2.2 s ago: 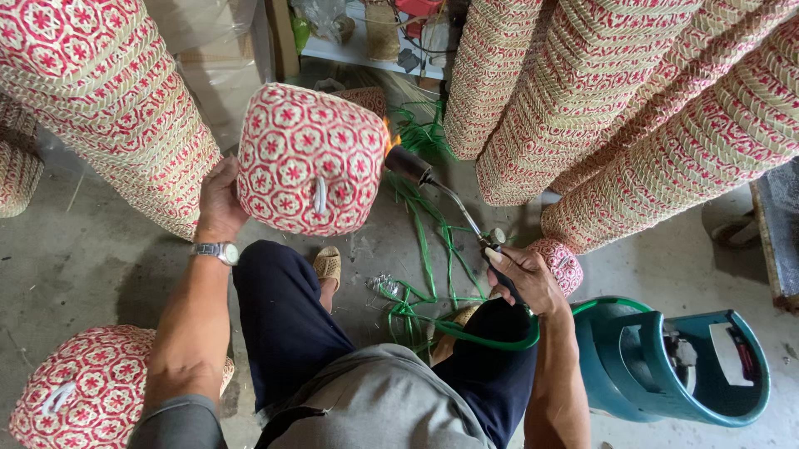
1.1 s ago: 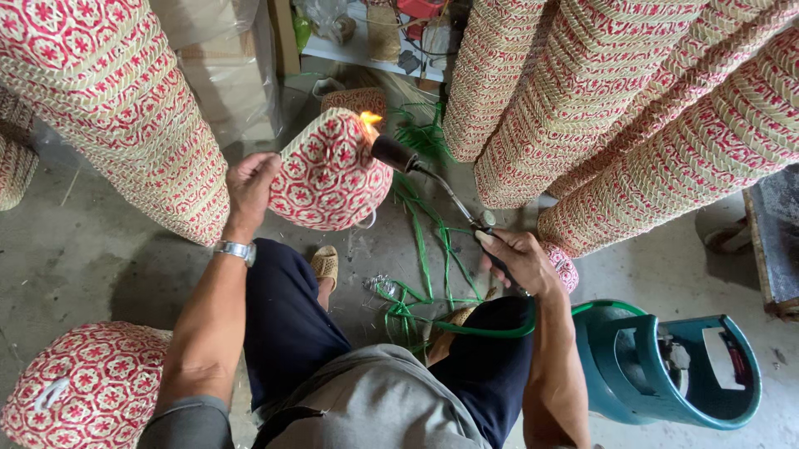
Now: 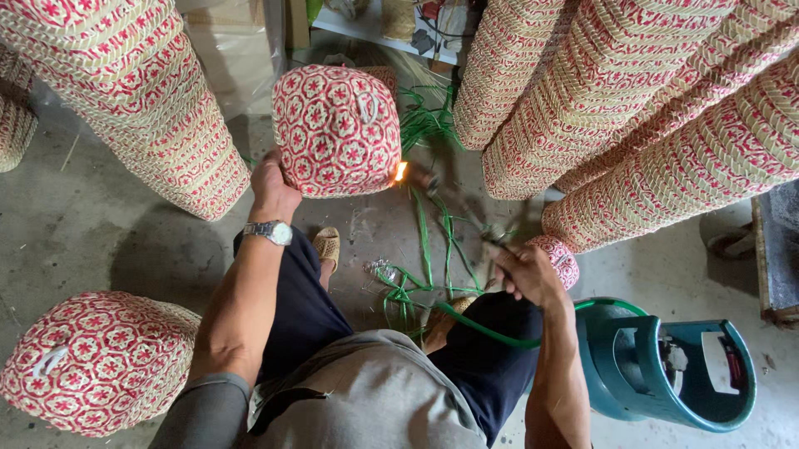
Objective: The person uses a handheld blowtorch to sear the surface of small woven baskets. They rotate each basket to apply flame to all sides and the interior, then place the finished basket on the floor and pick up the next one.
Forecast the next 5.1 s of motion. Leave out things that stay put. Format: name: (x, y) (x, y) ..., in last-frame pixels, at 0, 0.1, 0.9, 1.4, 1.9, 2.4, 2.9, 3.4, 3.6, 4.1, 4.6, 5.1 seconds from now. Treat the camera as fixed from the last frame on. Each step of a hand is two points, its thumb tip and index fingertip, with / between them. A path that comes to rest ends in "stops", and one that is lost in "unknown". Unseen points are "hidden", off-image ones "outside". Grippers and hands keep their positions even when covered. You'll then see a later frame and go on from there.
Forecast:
gas blowtorch: (459, 212) (470, 190) (421, 196) (394, 153) (462, 161) (461, 155) (454, 163) (455, 161) (455, 166) (457, 177) (449, 180) (488, 163)
red patterned woven basket: (337, 131) (341, 133) (306, 120) (282, 117) (75, 177) (17, 325) (116, 347) (114, 345) (112, 342) (113, 345) (111, 357) (102, 345)
left hand: (279, 146)/(286, 139) (276, 139)/(283, 134) (255, 149)/(262, 146) (225, 132)/(230, 130) (50, 228)/(32, 199) outside (65, 418)/(77, 399) (109, 340)/(35, 356) (123, 312)/(54, 316) (161, 359)/(55, 338) (151, 355)/(47, 332) (129, 370)/(87, 365)
right hand: (489, 250)/(494, 273) (500, 237)/(501, 259) (463, 241)/(469, 260) (442, 202)/(447, 223) (486, 207)/(485, 228) (486, 201)/(483, 215) (481, 205)/(482, 226) (484, 205)/(484, 224) (483, 211)/(483, 227) (478, 218)/(477, 241) (466, 224)/(465, 244) (492, 218)/(488, 225)

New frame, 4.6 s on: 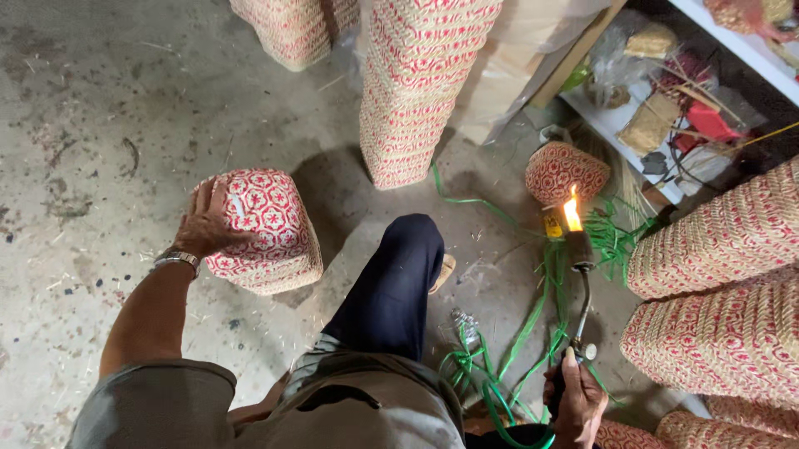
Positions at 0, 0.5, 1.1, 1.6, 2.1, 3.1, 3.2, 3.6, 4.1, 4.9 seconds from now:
gas blowtorch: (586, 303) (636, 319) (547, 318) (508, 283) (491, 272) (517, 285) (523, 285) (525, 273) (526, 293) (589, 330)
red patterned woven basket: outside outside outside outside outside (534, 329) (514, 312) (486, 293) stops
left hand: (258, 240)/(224, 174) (240, 238)/(223, 213) (472, 320)/(484, 302) (477, 322)/(479, 323) (467, 310)/(470, 315) (492, 335)/(494, 334) (498, 332)/(500, 331) (511, 314)/(509, 317) (508, 338)/(507, 340) (430, 224)/(435, 199)
right hand: (571, 356)/(553, 372) (598, 372)/(587, 374) (494, 358)/(495, 362) (464, 362)/(482, 352) outside (513, 336)/(521, 333) (493, 316)/(502, 312) (518, 320)/(489, 309) (485, 326)/(490, 319) (545, 356)/(546, 369)

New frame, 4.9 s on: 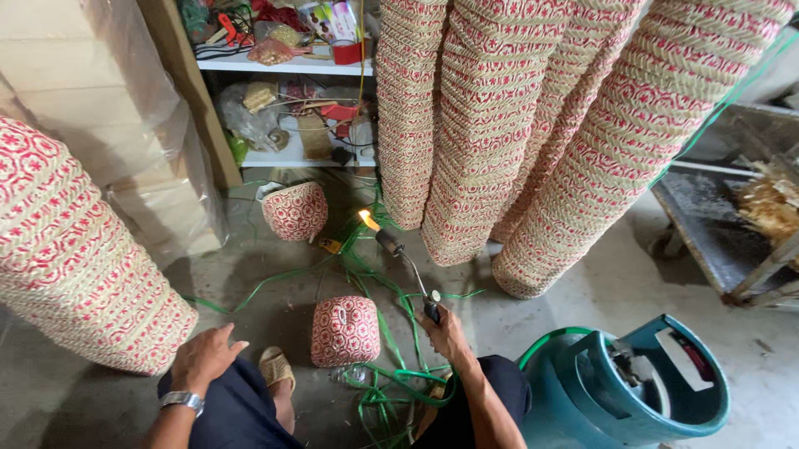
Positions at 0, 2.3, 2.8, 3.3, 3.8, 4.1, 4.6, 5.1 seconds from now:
gas blowtorch: (413, 271) hidden (408, 345) (398, 344) (410, 279) (416, 264) (441, 259) (452, 256)
left hand: (250, 337)/(234, 317) (303, 303)/(294, 293) (291, 338)/(281, 323) (289, 347)/(280, 330) (337, 356)/(329, 344) (348, 345)/(334, 330) (350, 337)/(327, 333) (330, 327)/(324, 336)

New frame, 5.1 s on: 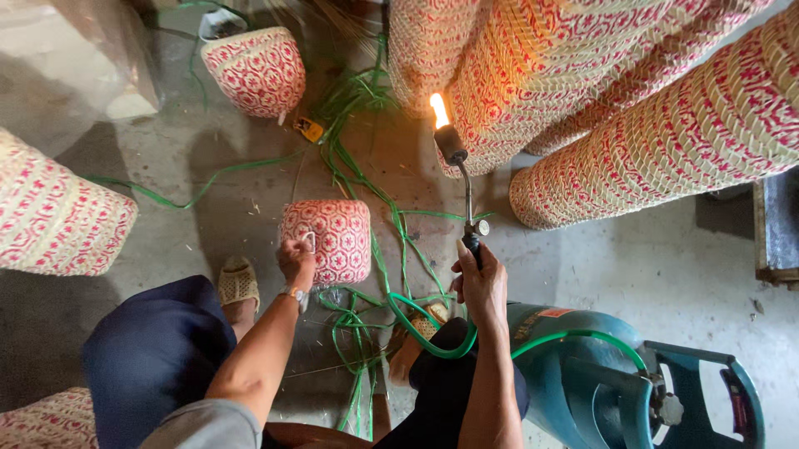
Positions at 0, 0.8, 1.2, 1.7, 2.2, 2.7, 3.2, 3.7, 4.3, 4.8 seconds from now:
gas blowtorch: (467, 190) (354, 234) (352, 237) (347, 238) (347, 229) (370, 234) (377, 232) (399, 211) (396, 211) (384, 236)
red patterned woven basket: (327, 241) (167, 104) (143, 110) (141, 129) (149, 152) (155, 183) (161, 225) (159, 235) (178, 213) (187, 199)
left hand: (308, 231)/(301, 238) (111, 139)/(123, 147) (78, 143)/(87, 153) (47, 131)/(59, 147) (37, 123)/(47, 134) (33, 117)/(47, 127) (66, 128)/(83, 133) (85, 152)/(107, 156) (138, 162)/(163, 155) (148, 170)/(176, 155)
right hand: (460, 247)/(457, 252) (396, 301)/(399, 311) (390, 310)/(390, 308) (388, 313)/(389, 298) (396, 308)/(390, 285) (426, 310)/(424, 305) (452, 302)/(456, 310) (464, 285)/(465, 298) (447, 282)/(449, 290) (431, 298)/(430, 286)

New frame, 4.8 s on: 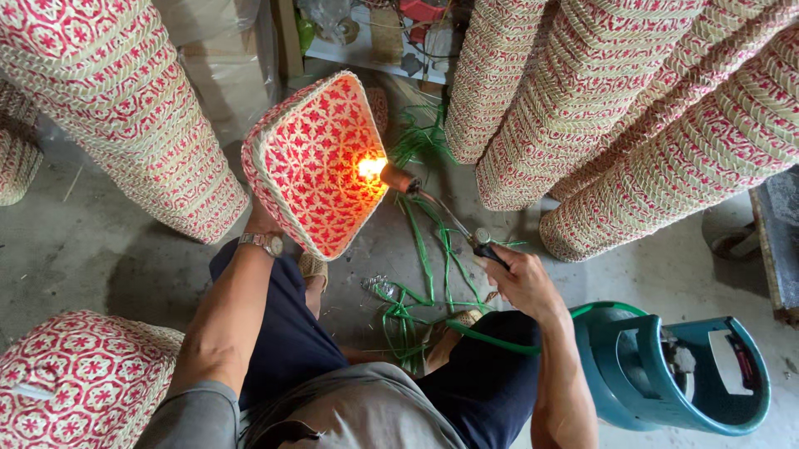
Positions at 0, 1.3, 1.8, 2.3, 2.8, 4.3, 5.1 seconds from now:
gas blowtorch: (446, 212) (465, 160) (408, 227) (378, 239) (400, 222) (398, 235) (423, 211)
red patterned woven basket: (316, 165) (405, 269) (377, 215) (369, 197) (354, 180) (307, 152) (326, 172)
left hand: (279, 155)/(296, 151) (359, 267)/(362, 250) (340, 244)/(339, 235) (337, 239)/(336, 227) (327, 228)/(319, 213) (299, 214)/(284, 196) (304, 222)/(297, 208)
right hand: (479, 262)/(477, 257) (455, 229)/(472, 231) (427, 276)/(431, 272) (408, 283)/(414, 275) (420, 269)/(427, 268) (427, 290)/(432, 286) (442, 267)/(450, 271)

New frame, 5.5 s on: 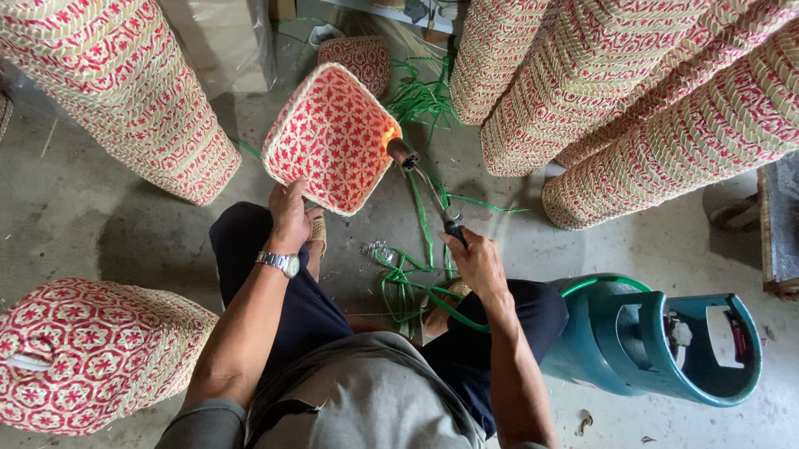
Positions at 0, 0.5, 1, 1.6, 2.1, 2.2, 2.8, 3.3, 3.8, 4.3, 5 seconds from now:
gas blowtorch: (428, 187) (399, 175) (448, 192) (449, 176) (420, 169) (420, 177) (451, 160) (500, 147) (468, 157) (408, 204) (403, 190)
red patterned woven basket: (331, 138) (367, 155) (335, 129) (340, 153) (376, 157) (377, 152) (380, 163) (412, 181) (399, 226) (395, 182) (369, 157)
left hand: (301, 178)/(299, 170) (328, 183)/(332, 182) (287, 141)/(294, 141) (291, 142)/(298, 146) (328, 159)/(333, 161) (329, 161)/(331, 155) (346, 202)/(354, 192) (363, 224)/(345, 200) (372, 184)/(369, 166) (340, 190)/(337, 184) (339, 202)/(334, 183)
right hand: (445, 237)/(455, 243) (427, 228)/(430, 218) (466, 249)/(467, 271) (465, 230)/(463, 249) (433, 223)/(436, 239) (431, 227)/(435, 240) (436, 222)/(444, 237) (458, 213)/(471, 221) (460, 231)/(475, 232) (432, 248)/(437, 247) (418, 233)/(426, 237)

